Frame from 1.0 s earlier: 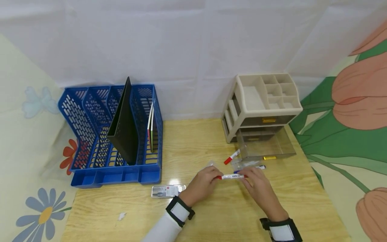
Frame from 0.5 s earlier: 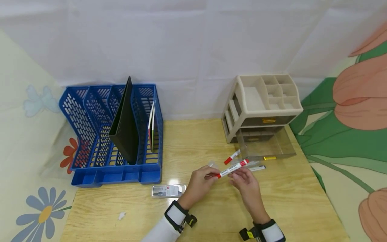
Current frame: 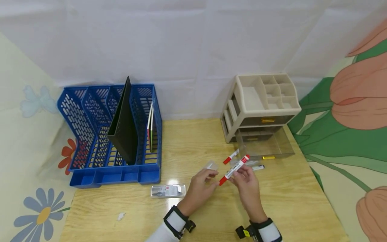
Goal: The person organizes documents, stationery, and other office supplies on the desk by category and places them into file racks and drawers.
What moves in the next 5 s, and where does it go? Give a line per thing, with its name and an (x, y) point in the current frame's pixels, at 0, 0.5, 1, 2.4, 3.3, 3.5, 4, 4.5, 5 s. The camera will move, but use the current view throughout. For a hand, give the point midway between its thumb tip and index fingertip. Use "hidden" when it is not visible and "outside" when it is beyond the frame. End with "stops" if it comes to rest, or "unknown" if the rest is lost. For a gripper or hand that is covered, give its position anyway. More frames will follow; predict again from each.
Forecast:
red-capped white marker: (234, 170) (262, 158) (263, 149) (247, 141) stops
blue-capped white marker: (254, 168) (254, 168) (254, 168) (254, 168) (254, 168) (254, 168) (245, 169) (247, 173) (238, 177)
left hand: (227, 178) (209, 170) (201, 175) (194, 185) (204, 172) (206, 170) (216, 168) (224, 171) (225, 175)
right hand: (244, 169) (272, 156) (270, 144) (255, 140) (268, 152) (269, 160) (259, 171) (257, 173) (247, 179)

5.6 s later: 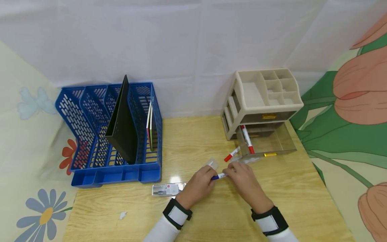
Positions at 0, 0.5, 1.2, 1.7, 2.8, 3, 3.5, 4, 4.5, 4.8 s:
blue-capped white marker: (222, 175) (220, 173) (225, 171) (238, 166) (266, 141) (266, 137) (261, 137) (258, 137) (255, 139) (255, 139)
left hand: (224, 178) (219, 177) (224, 180) (216, 177) (197, 175) (195, 176) (194, 178) (193, 176) (199, 168) (208, 166)
right hand: (234, 174) (234, 170) (234, 170) (245, 163) (273, 139) (272, 137) (268, 134) (267, 134) (280, 142) (290, 152)

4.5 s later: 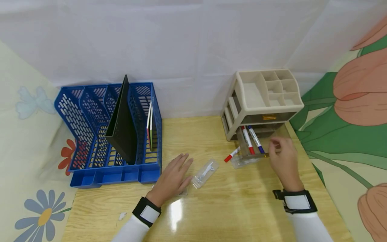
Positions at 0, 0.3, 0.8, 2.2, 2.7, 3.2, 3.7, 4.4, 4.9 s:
red-capped white marker: (234, 153) (234, 153) (234, 153) (231, 150) (222, 155) (208, 159) (201, 164) (205, 161) (230, 154)
left hand: (199, 169) (208, 167) (217, 169) (222, 166) (212, 157) (202, 150) (198, 151) (205, 149) (199, 152)
right hand: (280, 142) (291, 153) (278, 160) (232, 162) (230, 161) (220, 167) (215, 173) (217, 169) (242, 161)

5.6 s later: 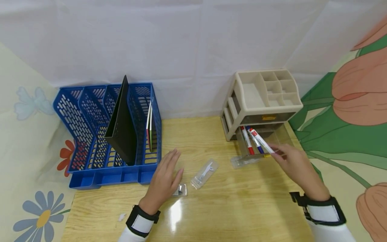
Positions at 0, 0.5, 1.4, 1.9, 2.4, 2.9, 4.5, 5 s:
translucent drawer with gold handle: (268, 140) (268, 140) (268, 140) (268, 140) (268, 140) (267, 140) (260, 128) (259, 128)
left hand: (189, 162) (189, 170) (187, 174) (188, 171) (189, 173) (189, 178) (191, 183) (193, 178)
right hand: (278, 149) (279, 140) (278, 136) (295, 144) (285, 157) (280, 153) (271, 129) (271, 135)

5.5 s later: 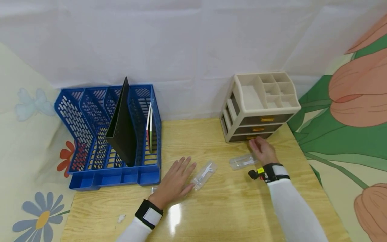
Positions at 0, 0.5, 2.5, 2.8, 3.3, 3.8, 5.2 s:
translucent drawer with gold handle: (250, 138) (252, 139) (257, 150) stops
clear compass case with label: (155, 190) (155, 190) (177, 192) (180, 189) (189, 172) (200, 166) (230, 163)
left hand: (202, 174) (208, 170) (185, 192) (186, 188) (199, 171) (209, 166) (203, 174)
right hand: (258, 142) (265, 141) (276, 163) (268, 165) (245, 165) (220, 170) (247, 164)

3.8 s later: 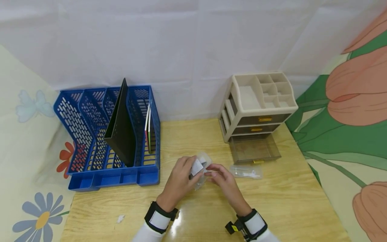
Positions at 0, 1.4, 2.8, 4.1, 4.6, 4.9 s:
clear compass case with label: (198, 166) (229, 163) (244, 148) (237, 145) stops
clear plastic compass case: (200, 181) (200, 181) (200, 181) (200, 181) (204, 173) (205, 173)
left hand: (207, 166) (202, 174) (185, 186) (200, 178) (208, 179) (209, 180)
right hand: (218, 170) (246, 164) (257, 148) (249, 151) (237, 161) (231, 168)

